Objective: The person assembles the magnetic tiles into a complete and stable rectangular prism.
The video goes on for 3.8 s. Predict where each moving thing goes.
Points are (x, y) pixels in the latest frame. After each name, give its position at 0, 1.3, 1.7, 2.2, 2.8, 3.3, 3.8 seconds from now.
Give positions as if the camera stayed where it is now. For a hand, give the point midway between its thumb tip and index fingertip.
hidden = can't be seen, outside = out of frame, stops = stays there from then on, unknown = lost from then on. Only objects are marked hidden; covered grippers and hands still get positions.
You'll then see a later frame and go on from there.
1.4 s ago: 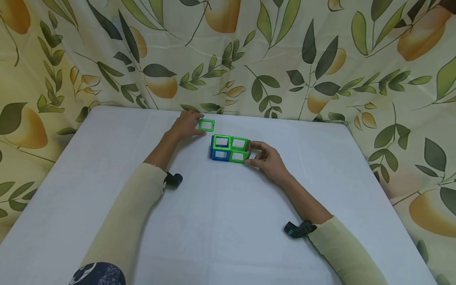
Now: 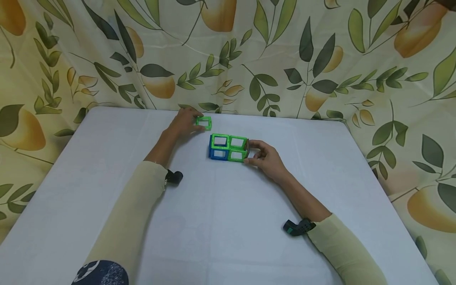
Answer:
green square magnetic tile: (204, 123) (217, 121) (222, 123) (227, 129) (233, 134) (236, 139) (239, 141)
left hand: (212, 123) (225, 122) (230, 125) (235, 130) (241, 136) (244, 139) (248, 141)

